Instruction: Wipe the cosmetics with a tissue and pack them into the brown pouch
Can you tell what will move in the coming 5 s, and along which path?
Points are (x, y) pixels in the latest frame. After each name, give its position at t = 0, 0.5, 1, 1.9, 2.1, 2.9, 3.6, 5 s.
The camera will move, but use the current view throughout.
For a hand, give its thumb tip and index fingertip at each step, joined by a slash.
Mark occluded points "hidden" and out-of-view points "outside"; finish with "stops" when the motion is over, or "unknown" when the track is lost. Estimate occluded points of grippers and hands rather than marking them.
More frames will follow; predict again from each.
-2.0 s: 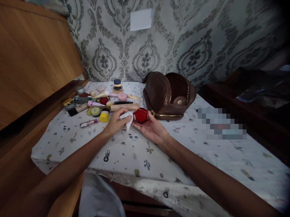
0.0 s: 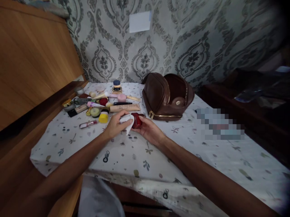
red jar with rose-gold lid: (136, 121) (140, 117) (141, 116) (137, 122) (137, 122) (132, 126) (132, 127) (136, 125)
white tissue: (128, 122) (129, 123) (131, 126) (125, 119) (126, 118) (123, 119) (123, 119) (127, 121)
left hand: (132, 120)/(130, 117) (133, 122)/(131, 120) (136, 127)/(134, 123) (130, 117)/(127, 115) (130, 116)/(127, 114) (130, 115)/(127, 114) (129, 115)/(127, 115) (131, 119)/(132, 117)
right hand: (137, 116)/(134, 116) (145, 109)/(136, 113) (147, 108)/(138, 113) (130, 129)/(136, 115) (130, 128)/(135, 117) (129, 134)/(131, 116) (129, 136)/(130, 119) (130, 134)/(131, 119)

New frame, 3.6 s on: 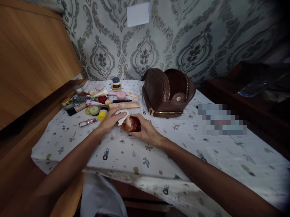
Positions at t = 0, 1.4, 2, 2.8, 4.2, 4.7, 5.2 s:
red jar with rose-gold lid: (131, 124) (136, 122) (136, 117) (135, 116) (135, 114) (139, 114) (138, 116)
white tissue: (122, 116) (127, 118) (130, 112) (124, 111) (125, 117) (128, 118) (128, 118)
left hand: (128, 112)/(126, 112) (130, 117)/(131, 115) (130, 118)/(134, 114) (125, 111)/(127, 106) (126, 112)/(124, 113) (134, 118)/(130, 114) (130, 118)/(130, 114)
right hand: (129, 133)/(129, 117) (130, 131)/(130, 116) (134, 118)/(134, 115) (137, 119)/(134, 111) (134, 116)/(136, 111) (135, 117)/(141, 113) (134, 119)/(140, 114)

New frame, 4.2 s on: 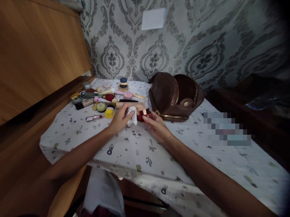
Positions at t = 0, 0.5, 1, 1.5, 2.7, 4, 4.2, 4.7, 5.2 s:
left hand: (134, 111)/(132, 112) (141, 118)/(137, 113) (137, 117)/(137, 113) (140, 118)/(136, 112) (137, 116)/(135, 109) (137, 115)/(135, 109) (138, 117)/(136, 110) (137, 116)/(136, 112) (137, 114)/(138, 112)
right hand: (142, 116)/(144, 111) (142, 116)/(148, 113) (141, 118)/(147, 114) (141, 118)/(147, 114) (141, 119)/(147, 114) (141, 120)/(147, 116) (141, 120)/(147, 115) (141, 120)/(147, 115) (135, 127)/(142, 115)

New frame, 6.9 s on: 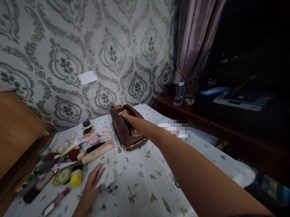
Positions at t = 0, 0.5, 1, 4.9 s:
brown leather pouch: (129, 127) (129, 127) (129, 127) (139, 143)

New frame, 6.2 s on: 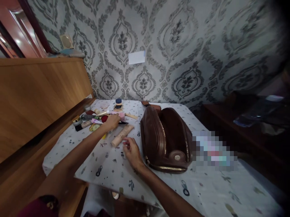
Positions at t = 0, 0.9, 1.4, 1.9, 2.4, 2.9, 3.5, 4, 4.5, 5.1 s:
white tissue: hidden hidden hidden hidden hidden hidden hidden (116, 149) (120, 146) (125, 143)
frosted jar with gold lid: (88, 109) (88, 109) (88, 109) (88, 109) (88, 109) (88, 105) (89, 101) (121, 137) (127, 135) (121, 141)
small jar with blue lid: (118, 101) (118, 101) (118, 102) (120, 101) (111, 106) stops
left hand: (118, 122)/(119, 121) (108, 113)/(107, 114) (117, 104)/(116, 101) (122, 102)/(119, 100) (106, 98)/(102, 100) (92, 108)/(88, 105) (92, 102)/(87, 98) (121, 148)/(122, 139) (119, 148)/(121, 143) (121, 140)/(125, 142)
right hand: (124, 146)/(122, 141) (125, 146)/(122, 141) (124, 145)/(121, 143) (125, 144)/(121, 144) (123, 144)/(120, 145) (122, 143)/(120, 145) (117, 150)/(114, 140) (123, 130)/(117, 133) (130, 131)/(126, 133) unknown

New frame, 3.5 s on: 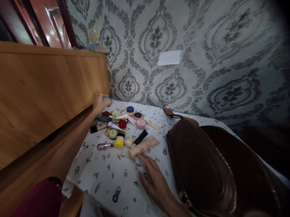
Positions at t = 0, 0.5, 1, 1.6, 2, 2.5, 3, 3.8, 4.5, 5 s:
white tissue: hidden (147, 178) (143, 166) (158, 169) (143, 146) (140, 146) (134, 138) (140, 143) (132, 141) (139, 168)
frosted jar with gold lid: (107, 101) (151, 159) (154, 154) (146, 160) (141, 165) (141, 165) (150, 161) (142, 166) stops
left hand: (110, 103)/(105, 97) (154, 177)/(155, 164) (142, 168)/(146, 162) (153, 164)/(158, 167) (142, 144)/(136, 149) (139, 146)/(141, 144) (129, 141)/(133, 135) (138, 143)/(137, 138) (137, 141)/(134, 137) (133, 165)/(143, 167)
right hand: (140, 171)/(136, 156) (154, 148)/(144, 150) (159, 148)/(153, 150) unknown

